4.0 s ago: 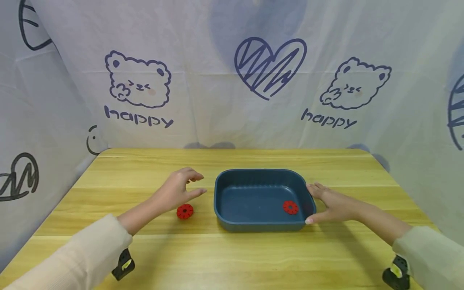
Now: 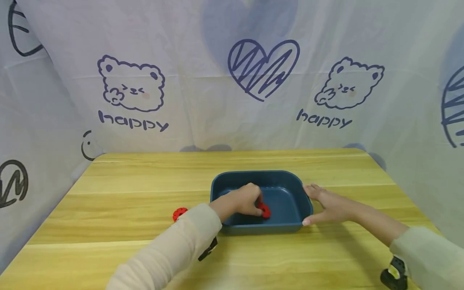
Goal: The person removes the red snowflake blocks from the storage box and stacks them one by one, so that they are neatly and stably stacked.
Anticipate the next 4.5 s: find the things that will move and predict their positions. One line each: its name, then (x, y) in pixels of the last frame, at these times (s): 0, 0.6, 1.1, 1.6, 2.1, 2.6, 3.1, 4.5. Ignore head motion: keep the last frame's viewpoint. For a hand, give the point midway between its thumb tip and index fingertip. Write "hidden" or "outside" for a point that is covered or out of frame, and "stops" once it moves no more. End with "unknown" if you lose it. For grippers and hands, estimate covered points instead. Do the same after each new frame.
red snowflake block: (264, 210) (257, 210) (245, 207) (231, 201) (213, 197) (197, 200) (184, 209) (181, 213)
left hand: (258, 206) (252, 206) (240, 202) (226, 196) (210, 195) (194, 198) (182, 206) (179, 213)

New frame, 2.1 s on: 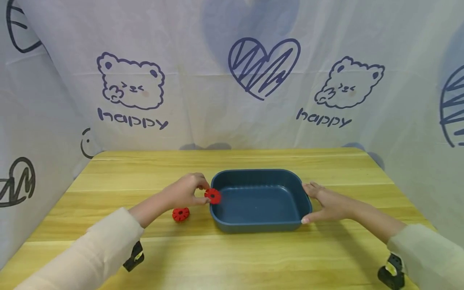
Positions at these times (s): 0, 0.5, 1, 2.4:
red snowflake block: (212, 196) (197, 198) (184, 207) (181, 212)
left hand: (210, 194) (194, 197) (182, 205) (178, 211)

